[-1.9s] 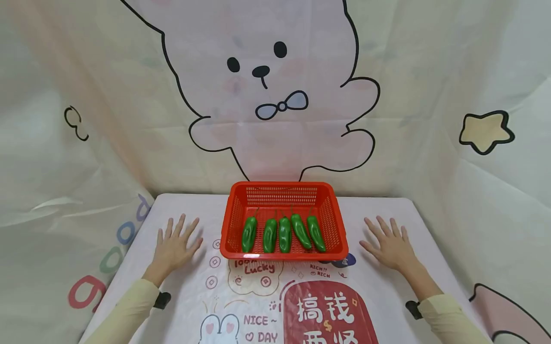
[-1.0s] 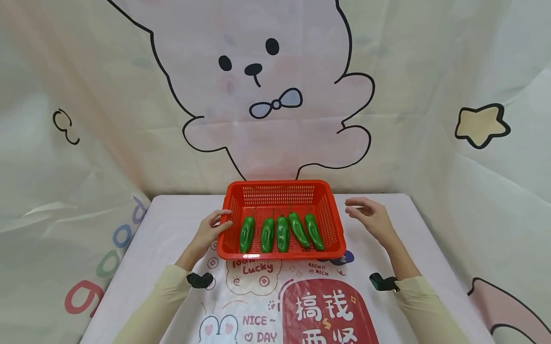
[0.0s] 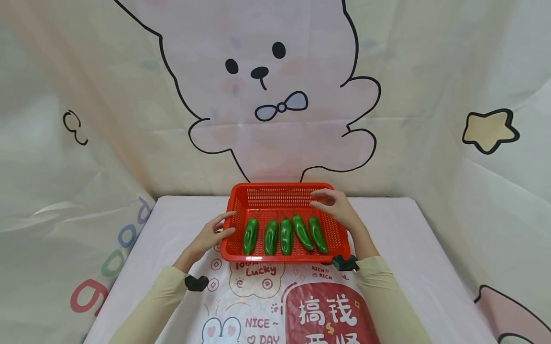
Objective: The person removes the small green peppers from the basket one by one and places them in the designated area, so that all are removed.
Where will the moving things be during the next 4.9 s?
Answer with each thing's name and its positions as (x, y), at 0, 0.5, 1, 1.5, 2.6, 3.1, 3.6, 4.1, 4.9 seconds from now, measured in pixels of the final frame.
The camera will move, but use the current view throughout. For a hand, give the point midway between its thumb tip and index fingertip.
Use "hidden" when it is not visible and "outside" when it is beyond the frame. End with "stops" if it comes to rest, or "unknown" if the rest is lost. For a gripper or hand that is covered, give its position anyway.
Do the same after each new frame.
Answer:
small green pepper: (302, 232) (302, 232) (302, 232) (302, 232) (302, 232) (302, 232) (301, 232) (298, 226) (291, 217)
right hand: (315, 201) (309, 201) (304, 205) (298, 206) (296, 214) (295, 218) (294, 223) (294, 213) (292, 202)

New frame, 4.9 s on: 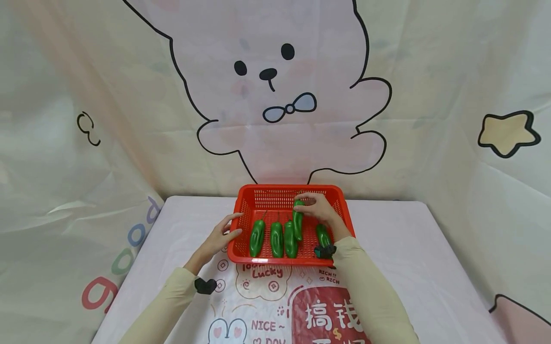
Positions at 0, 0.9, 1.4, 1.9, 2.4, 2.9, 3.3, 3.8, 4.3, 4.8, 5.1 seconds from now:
small green pepper: (298, 220) (303, 203) (309, 200) (329, 201) (350, 204) (370, 208) (379, 214) (371, 220) (363, 222) (358, 224) (359, 222)
right hand: (299, 204) (306, 187) (314, 187) (335, 187) (356, 190) (377, 195) (386, 203) (376, 211) (368, 211) (362, 213) (363, 211)

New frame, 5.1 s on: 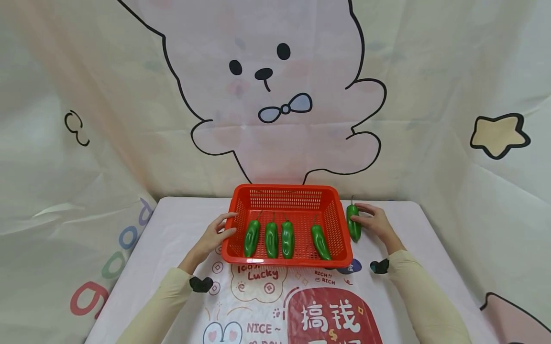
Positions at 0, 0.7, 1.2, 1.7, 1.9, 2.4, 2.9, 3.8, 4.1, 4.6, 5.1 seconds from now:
right hand: (358, 211) (364, 211) (374, 205) (366, 193) (360, 189) (343, 180) (322, 179) (293, 203) (290, 212) (287, 221) (286, 229)

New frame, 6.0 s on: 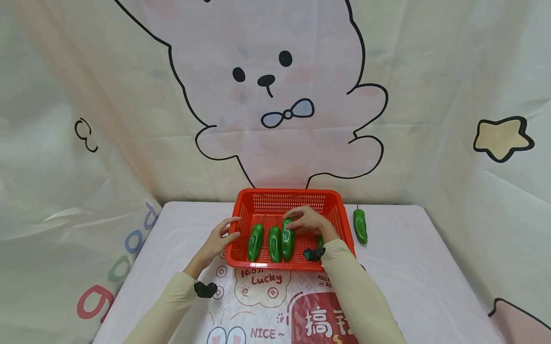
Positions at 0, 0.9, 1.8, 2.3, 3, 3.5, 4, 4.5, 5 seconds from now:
small green pepper: (288, 240) (282, 222) (285, 217) (289, 215) (300, 215) (303, 215) (312, 216) (326, 220) (341, 220)
right hand: (289, 225) (285, 206) (288, 200) (293, 198) (304, 197) (309, 200) (317, 204) (330, 207) (347, 206)

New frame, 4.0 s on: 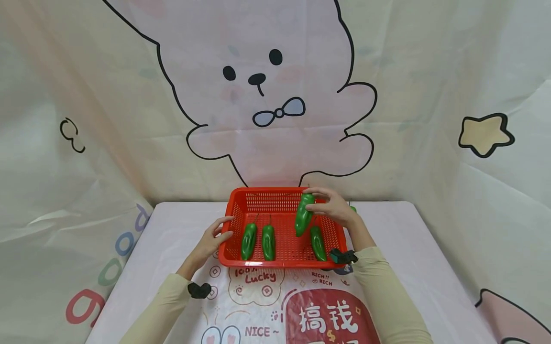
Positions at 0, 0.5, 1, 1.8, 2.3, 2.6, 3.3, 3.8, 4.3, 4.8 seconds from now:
small green pepper: (304, 214) (318, 217) (333, 217) (361, 219) (369, 221) (369, 225) (369, 228) (368, 226) stops
right hand: (309, 202) (322, 204) (338, 204) (368, 204) (375, 208) (373, 213) stops

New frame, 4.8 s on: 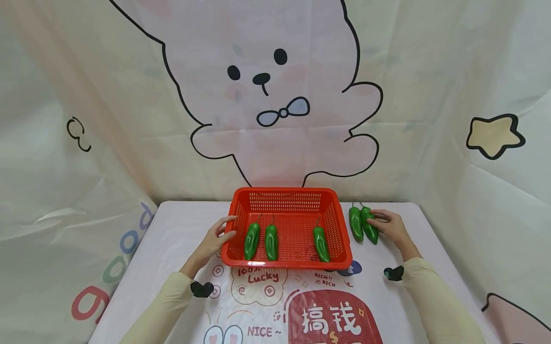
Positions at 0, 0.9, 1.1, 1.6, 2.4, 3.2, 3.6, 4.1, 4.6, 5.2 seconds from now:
right hand: (374, 217) (386, 207) (385, 204) (371, 197) (337, 187) (308, 188) (297, 191) (283, 204) (279, 216) (275, 223)

